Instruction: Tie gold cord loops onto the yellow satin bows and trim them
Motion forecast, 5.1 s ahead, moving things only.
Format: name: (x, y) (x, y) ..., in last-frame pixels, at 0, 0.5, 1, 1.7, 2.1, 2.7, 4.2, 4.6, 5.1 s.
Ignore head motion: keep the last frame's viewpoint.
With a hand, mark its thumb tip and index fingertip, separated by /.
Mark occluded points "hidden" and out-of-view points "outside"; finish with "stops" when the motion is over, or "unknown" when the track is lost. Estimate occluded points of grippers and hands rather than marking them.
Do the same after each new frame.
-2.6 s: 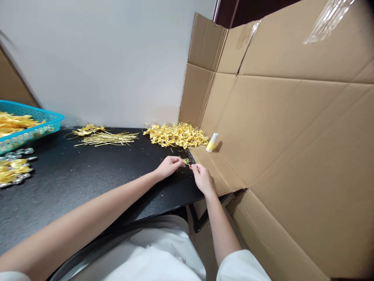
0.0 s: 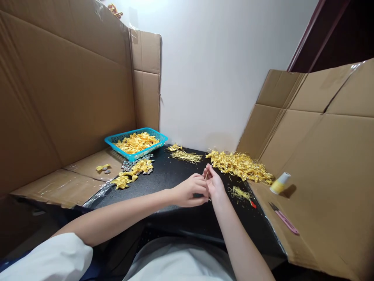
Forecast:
yellow satin bow: hidden (122, 179) (132, 179) (203, 166) (203, 171) (202, 174) (202, 171) stops
thin gold cord: (206, 176) (214, 187) (213, 190) (210, 183) (208, 185) (209, 186) (204, 176) stops
left hand: (208, 201)/(207, 205) (131, 182)/(129, 179) (137, 183)/(137, 186) (202, 163)/(201, 164) (203, 171)/(204, 169) (203, 174)/(200, 171) (200, 173)/(203, 166) stops
right hand: (207, 164)/(208, 165) (217, 162)/(218, 164) (210, 170)/(212, 170) (209, 169)/(207, 169) (204, 171)/(202, 172) (204, 172)/(203, 172) (204, 175)/(199, 175) stops

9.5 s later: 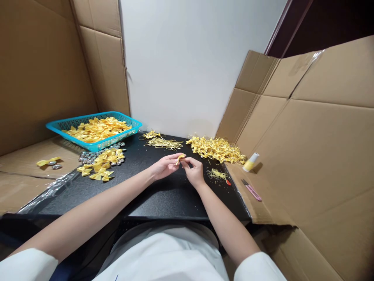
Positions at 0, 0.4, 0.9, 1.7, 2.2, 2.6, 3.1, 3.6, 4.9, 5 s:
yellow satin bow: (181, 157) (180, 158) (181, 159) (183, 159) (182, 161) (184, 167) (179, 168) (173, 166) (175, 164) (176, 164)
thin gold cord: (183, 162) (185, 174) (185, 174) (183, 173) (184, 174) (187, 158) (186, 161) (179, 164) stops
left hand: (179, 162)/(182, 155) (178, 160)/(181, 154) (179, 163)/(182, 155) (181, 162)/(182, 155) (182, 161)/(183, 156) (182, 169)/(185, 164) (176, 170)/(182, 168) (133, 165)/(133, 166) (180, 157)/(180, 156) (180, 157)/(181, 156)
right hand: (181, 161)/(179, 163) (180, 161)/(179, 162) (181, 162)/(180, 163) (181, 160)/(181, 161) (181, 160)/(180, 160) (190, 154)/(189, 154) (197, 151)/(197, 152) (180, 162)/(181, 160) (179, 161)/(178, 162) (179, 161)/(178, 162)

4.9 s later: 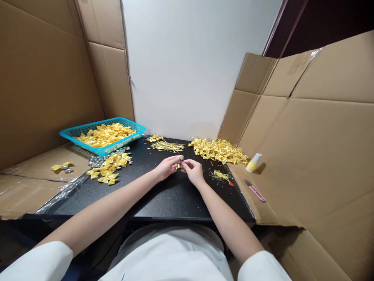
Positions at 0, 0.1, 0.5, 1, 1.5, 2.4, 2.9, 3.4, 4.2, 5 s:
thin gold cord: (182, 164) (182, 164) (183, 163) (182, 163) (180, 164) (182, 161) (179, 164) (178, 167) (182, 167) (173, 171)
small silver bell: (182, 158) (182, 158) (184, 159) (182, 161) (180, 165) (182, 172) (181, 173) (180, 174) (180, 176) hidden
left hand: (182, 158)/(183, 158) (182, 159)/(183, 158) (185, 162)/(185, 158) (182, 161)/(182, 161) (183, 164)/(181, 165) (186, 152)/(184, 154) (182, 160)/(180, 163) (178, 165)/(176, 165) (176, 178)/(175, 179) (170, 174)/(169, 176)
right hand: (182, 163)/(181, 164) (182, 163)/(180, 164) (183, 161)/(185, 162) (181, 162)/(182, 161) (180, 166)/(180, 164) (182, 162)/(182, 159) (179, 164)/(179, 163) (179, 163)/(181, 165) (185, 163)/(185, 164) (176, 179)/(178, 180)

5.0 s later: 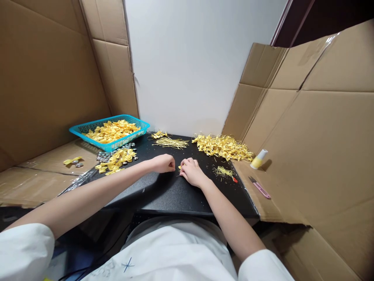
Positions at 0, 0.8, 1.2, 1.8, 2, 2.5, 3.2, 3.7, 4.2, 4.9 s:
yellow satin bow: (180, 167) (181, 167) (181, 166) (182, 165) (182, 166) (182, 167) (182, 173) (184, 163) (185, 160) (188, 163)
thin gold cord: (177, 167) (178, 174) (182, 163) (185, 161) (186, 161) (187, 161) (187, 156) (190, 156) (194, 156) (197, 157)
left hand: (173, 170)/(173, 172) (174, 177)/(175, 174) (183, 164)/(182, 164) (151, 149)/(150, 140) (118, 144)/(115, 144) (112, 140)/(111, 139) (189, 170)/(190, 168) (187, 169)/(187, 161) (187, 164)/(188, 161) (187, 163)/(188, 163)
right hand: (179, 174)/(181, 176) (181, 174)/(183, 176) (182, 165)/(183, 169) (185, 160)/(184, 162) (187, 159)/(186, 162) (188, 159)/(187, 162) (187, 146)/(187, 146) (194, 146)/(195, 144) (202, 145)/(203, 145) (208, 144)/(208, 146)

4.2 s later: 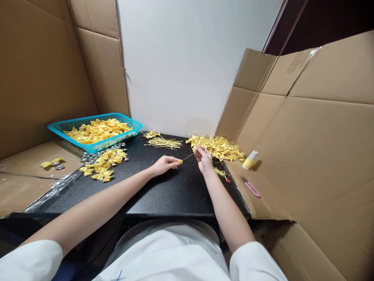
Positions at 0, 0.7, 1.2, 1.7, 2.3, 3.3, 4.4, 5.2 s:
thin gold cord: (188, 157) (192, 158) (186, 167) (181, 165) (180, 165) (180, 164) (179, 164) (177, 162)
left hand: (181, 165)/(182, 163) (182, 164)/(182, 164) (181, 163)/(178, 163) (180, 162)/(176, 162) (180, 162)/(175, 162) (179, 162)/(174, 162) (178, 160)/(177, 161) (178, 158)/(176, 158)
right hand: (196, 146)/(197, 146) (202, 145)/(202, 147) (185, 158)/(188, 164) (181, 163)/(183, 168) (181, 163)/(183, 168) (181, 163)/(183, 168) (181, 160)/(180, 167) (178, 161)/(177, 163)

